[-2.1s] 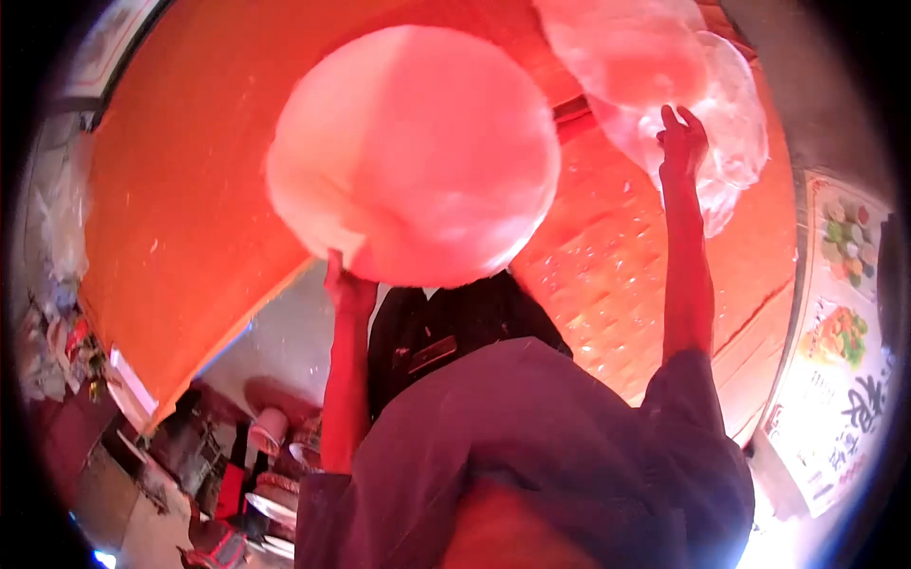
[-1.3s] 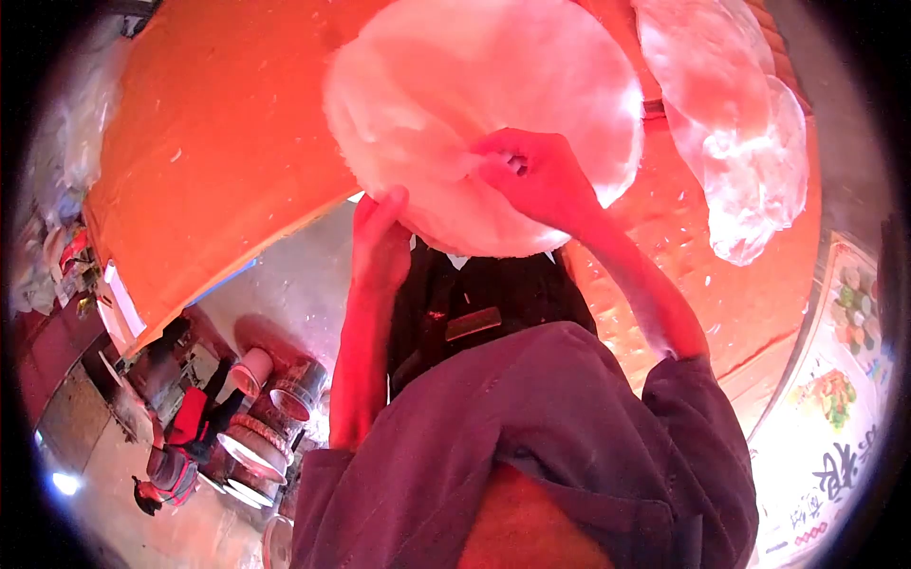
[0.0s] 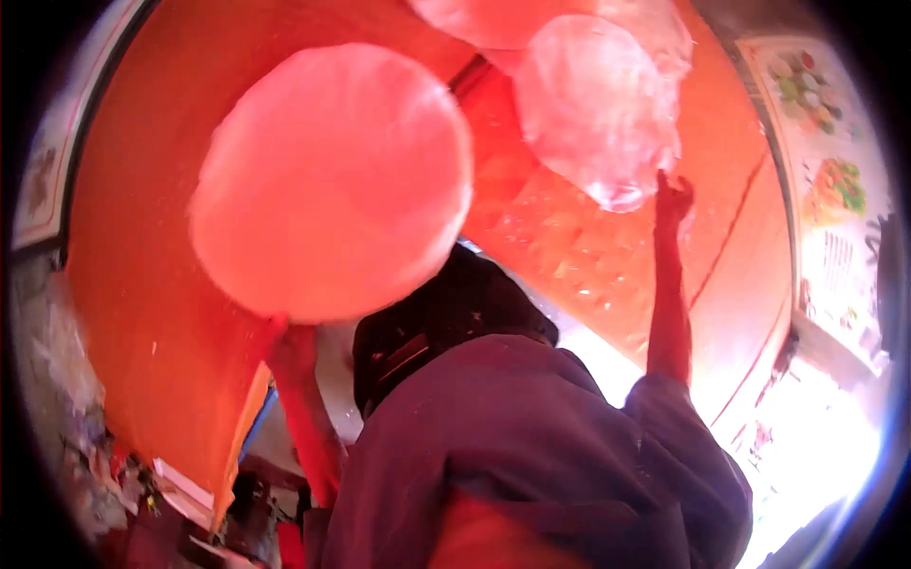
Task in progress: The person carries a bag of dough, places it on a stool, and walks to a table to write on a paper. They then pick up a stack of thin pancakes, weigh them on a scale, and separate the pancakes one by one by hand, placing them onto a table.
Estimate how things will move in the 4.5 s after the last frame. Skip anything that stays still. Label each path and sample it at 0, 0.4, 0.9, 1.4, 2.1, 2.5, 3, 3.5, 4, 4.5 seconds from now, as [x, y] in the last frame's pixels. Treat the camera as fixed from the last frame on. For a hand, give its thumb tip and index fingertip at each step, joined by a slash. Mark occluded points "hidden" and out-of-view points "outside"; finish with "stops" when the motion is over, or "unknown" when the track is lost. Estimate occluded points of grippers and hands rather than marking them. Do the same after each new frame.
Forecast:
stack of thin pancakes: [332, 182] [309, 204] [306, 210] [330, 199] [326, 185] [305, 174] [302, 191] [305, 198] [305, 202] [303, 207]
thin round pancake: hidden hidden [341, 188] [359, 108] outside outside stops
thin round pancake: hidden hidden hidden hidden hidden hidden [233, 226] [222, 246] [225, 252] [225, 258]
left hand: [280, 316]/[274, 277] [283, 282]/[278, 254] [288, 289]/[275, 262] [299, 294]/[298, 275] [282, 313]/[282, 273] [293, 260]/[278, 238] [284, 271]/[273, 245] [275, 282]/[276, 253] [276, 285]/[278, 252] [285, 287]/[279, 254]
right hand: [658, 170]/[674, 175] [320, 281]/[307, 243] [309, 243]/[329, 227] [381, 77]/[390, 87] outside [325, 274]/[297, 219] [314, 226]/[318, 221] [310, 276]/[313, 261] [300, 268]/[309, 252] [283, 247]/[294, 228]

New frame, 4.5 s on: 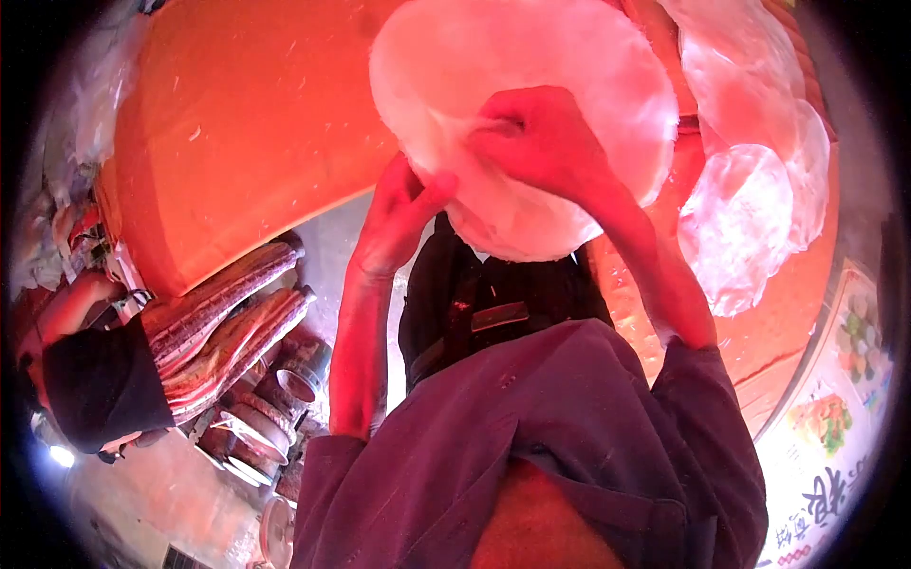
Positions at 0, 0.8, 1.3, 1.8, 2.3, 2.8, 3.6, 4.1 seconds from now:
stack of thin pancakes: [524, 121] [530, 111] [522, 110] [516, 111] [555, 102] [545, 104] [534, 118] [516, 112]
thin round pancake: [524, 121] [585, 100] [835, 181] [829, 86] hidden hidden hidden hidden
thin round pancake: hidden hidden hidden hidden hidden [578, 100] [537, 119] [523, 111]
left hand: [451, 179]/[449, 138] [422, 181]/[424, 163] [413, 189]/[421, 167] [414, 190]/[425, 165] [442, 180]/[432, 133] [440, 170]/[433, 139] [451, 180]/[443, 144] [442, 182]/[433, 155]

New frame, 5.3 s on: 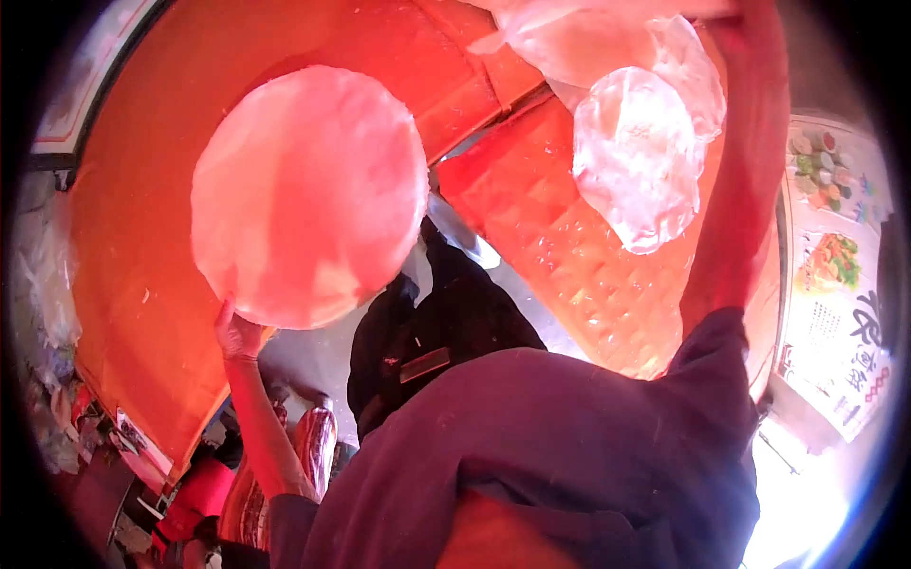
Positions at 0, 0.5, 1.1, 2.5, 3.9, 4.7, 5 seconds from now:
stack of thin pancakes: [309, 196] [303, 201] [279, 221] [311, 196] [280, 222] [288, 211] [291, 207]
thin round pancake: [598, 28] [568, 80] stops
thin round pancake: hidden hidden [314, 197] outside [468, 8] stops
thin round pancake: hidden hidden hidden hidden [261, 239] [277, 218] [282, 213]
left hand: [228, 294]/[240, 267] [226, 302]/[233, 272] [247, 285]/[243, 260] [252, 302]/[256, 276] [249, 292]/[243, 262] stops
right hand: outside [500, 182]/[501, 162] [277, 281]/[271, 260] unknown

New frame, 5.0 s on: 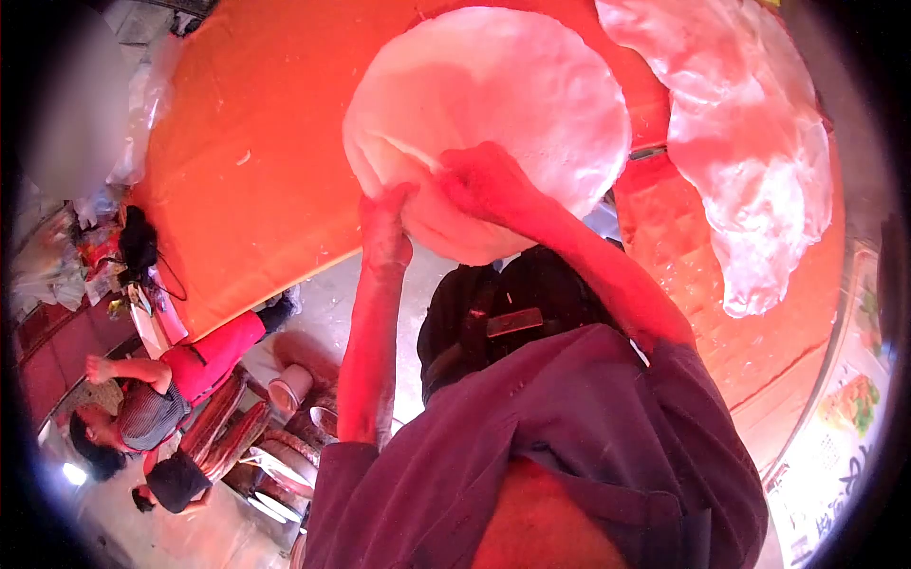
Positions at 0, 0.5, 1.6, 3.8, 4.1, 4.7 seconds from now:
stack of thin pancakes: [487, 131] [485, 136] [474, 143] [462, 151] [457, 159] [486, 119]
thin round pancake: [487, 131] [747, 99] hidden hidden hidden hidden
left hand: [407, 183]/[403, 159] [379, 206]/[382, 185] [378, 214]/[379, 195] [389, 208]/[390, 189] [378, 211]/[379, 203] [407, 197]/[395, 167]
right hand: [455, 164]/[458, 162] [855, 151]/[839, 124] [724, 39]/[718, 39] unknown

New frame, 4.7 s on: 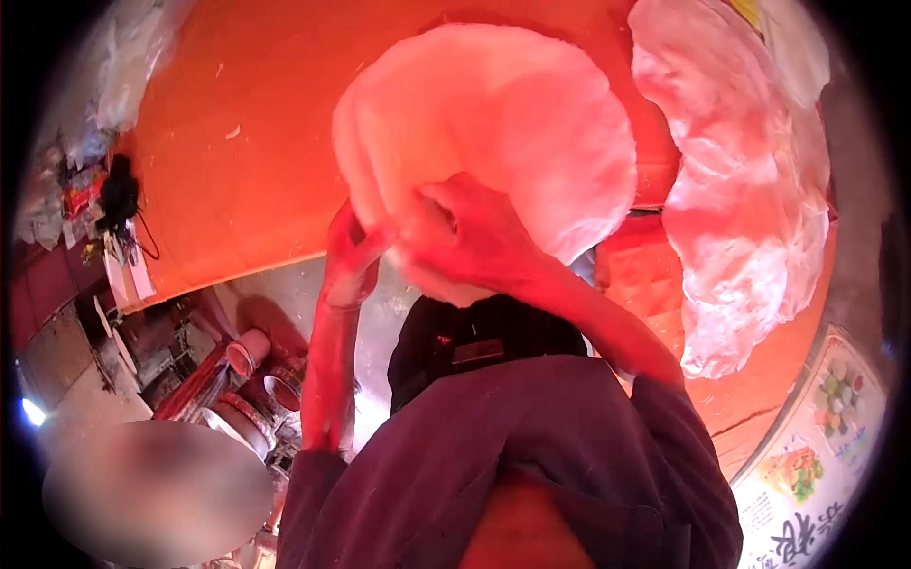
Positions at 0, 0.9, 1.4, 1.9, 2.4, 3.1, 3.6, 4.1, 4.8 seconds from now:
stack of thin pancakes: [484, 156] [472, 160] [482, 161] [482, 160] [474, 163] [491, 152] [479, 160] [450, 162] [446, 168]
thin round pancake: hidden [471, 162] [490, 162] [776, 163] [783, 43] hidden hidden hidden hidden
thin round pancake: hidden hidden hidden hidden hidden hidden [481, 158] [656, 108] [665, 136]
left hand: [386, 228]/[380, 187] [389, 215]/[387, 184] [378, 214]/[381, 189] [361, 221]/[371, 197] [360, 226]/[367, 200] [383, 226]/[372, 185] [393, 210]/[383, 178] [325, 206]/[333, 176] [338, 236]/[346, 181]
right hand: [425, 237]/[426, 193] [424, 208]/[429, 204] [487, 175]/[484, 173] [858, 252]/[853, 224] unknown

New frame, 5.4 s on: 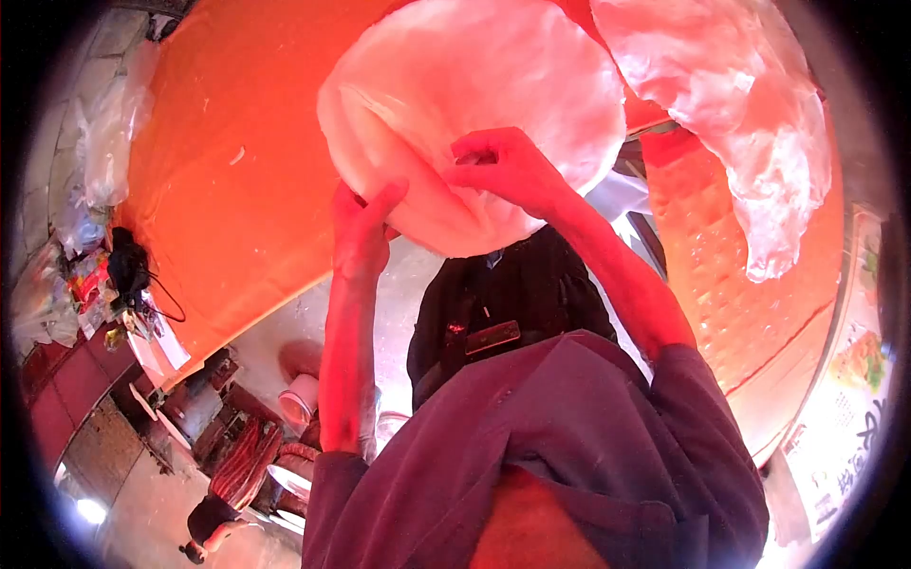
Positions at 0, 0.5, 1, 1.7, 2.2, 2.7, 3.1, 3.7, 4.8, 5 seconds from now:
stack of thin pancakes: [471, 121] [475, 123] [465, 121] [492, 120] [476, 128] [445, 131] [460, 120] [481, 119] [473, 122] [482, 125]
thin round pancake: [471, 121] [473, 123] [520, 107] [731, 192] [726, 201] stops
thin round pancake: hidden hidden hidden hidden [476, 128] [663, 76] [781, 235] [781, 223] stops
thin round pancake: hidden hidden hidden hidden hidden hidden hidden [474, 118] [817, 258] [817, 258]
left hand: [401, 181]/[387, 150] [388, 164]/[375, 153] [368, 185]/[375, 172] [382, 182]/[380, 153] [390, 174]/[383, 144] [362, 192]/[372, 176] [360, 185]/[371, 179] [396, 176]/[390, 146] [360, 173]/[373, 159] [369, 177]/[391, 164]
right hand: [450, 178]/[447, 163] [429, 184]/[436, 173] [527, 110]/[521, 116] [685, 227]/[698, 214] [441, 181]/[446, 171] [734, 153]/[731, 138] [771, 308]/[772, 314] [452, 171]/[456, 172] [441, 205]/[453, 151] [434, 201]/[444, 191]

